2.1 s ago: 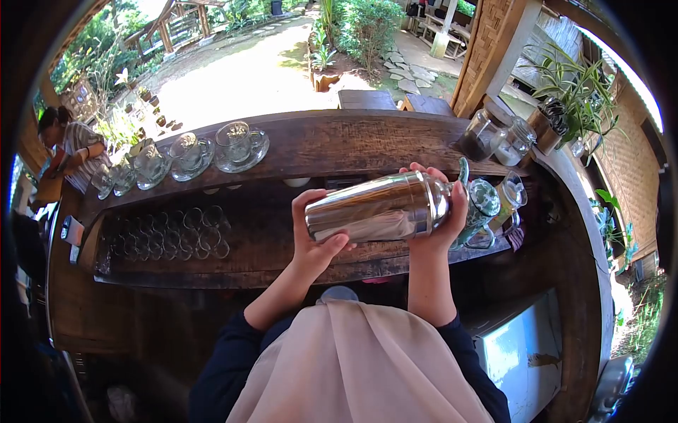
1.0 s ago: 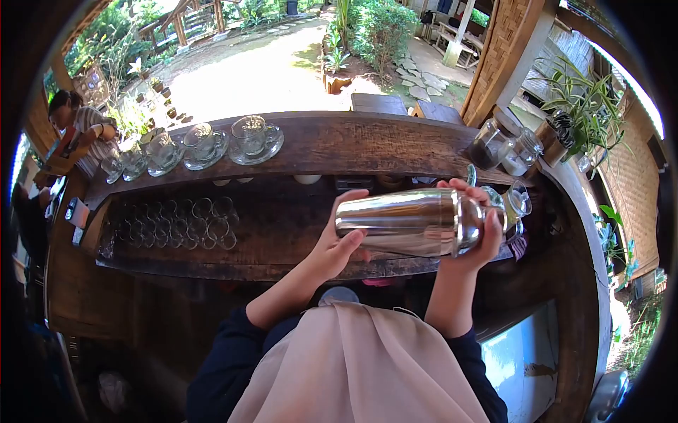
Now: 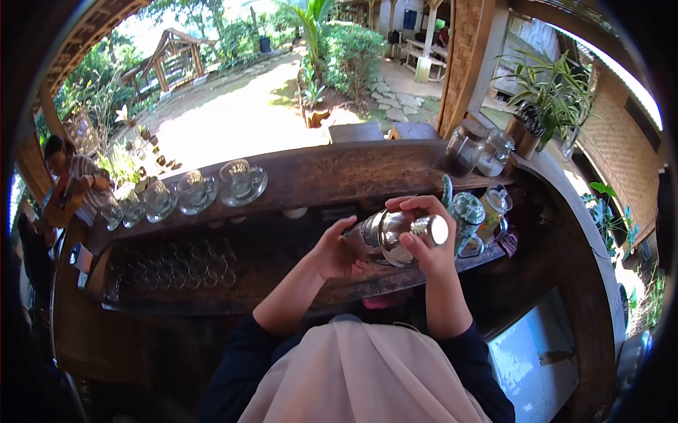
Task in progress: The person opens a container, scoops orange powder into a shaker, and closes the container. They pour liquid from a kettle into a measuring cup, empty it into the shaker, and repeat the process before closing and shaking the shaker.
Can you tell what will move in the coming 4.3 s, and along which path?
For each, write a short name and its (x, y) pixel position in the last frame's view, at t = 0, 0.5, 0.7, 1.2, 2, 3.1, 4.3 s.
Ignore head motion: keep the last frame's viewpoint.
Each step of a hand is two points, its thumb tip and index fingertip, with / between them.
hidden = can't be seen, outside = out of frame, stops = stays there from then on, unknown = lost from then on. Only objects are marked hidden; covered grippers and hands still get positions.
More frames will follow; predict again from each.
stainless steel cocktail shaker: (392, 237) (485, 143) (547, 223) (558, 181) (583, 208) (374, 168) (202, 262)
left hand: (349, 217)/(371, 237) (433, 91)/(464, 103) (494, 75)/(564, 105) (520, 87)/(564, 118) (549, 71)/(611, 123) (347, 139)/(375, 142) (168, 224)/(195, 189)
right hand: (396, 241)/(403, 209) (481, 170)/(513, 140) (493, 283)/(533, 304) (550, 214)/(575, 214) (534, 269)/(568, 265) (360, 308)/(361, 300) (229, 336)/(218, 340)

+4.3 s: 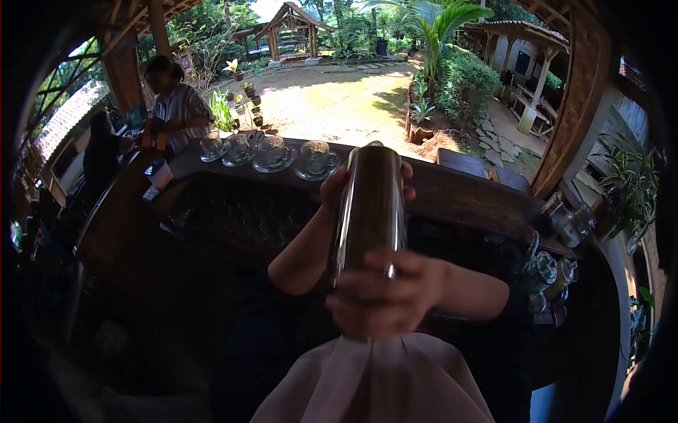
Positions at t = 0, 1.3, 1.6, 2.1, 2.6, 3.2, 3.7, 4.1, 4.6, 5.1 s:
stainless steel cocktail shaker: (370, 227) (387, 226) (394, 171) (401, 178) (401, 180) (391, 221) (397, 221) (401, 195) stops
left hand: (339, 179)/(382, 161) (349, 155)/(412, 155) (377, 148)/(406, 149) (380, 179)/(397, 183) (373, 167)/(396, 163) (370, 168)/(394, 157) (375, 179)/(398, 180) (386, 186)/(403, 186) (370, 183)/(390, 178) (378, 192)/(409, 191)
right hand: (359, 304)/(352, 304) (370, 321)/(362, 318) (378, 187)/(389, 162) (381, 193)/(392, 170) (379, 200)/(391, 174) (378, 257)/(374, 251) (390, 261)/(390, 238) (390, 217)/(394, 189) (385, 216)/(396, 192) (382, 218)/(394, 190)

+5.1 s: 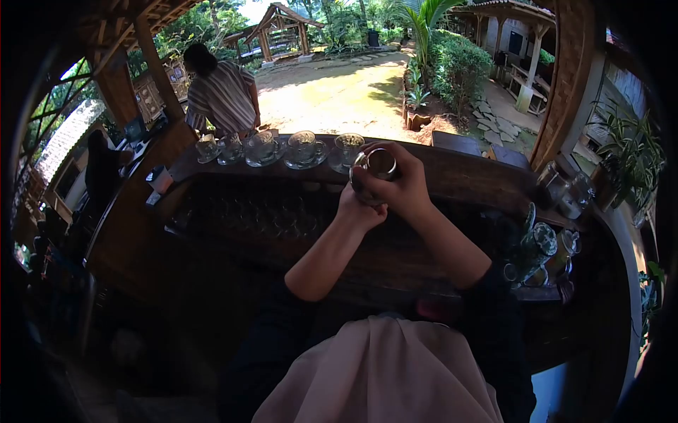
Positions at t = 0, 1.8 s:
stainless steel cocktail shaker: (375, 170) (352, 267)
left hand: (355, 170)/(384, 166) (292, 241)/(322, 142)
right hand: (353, 190)/(363, 163) (366, 363)/(351, 377)

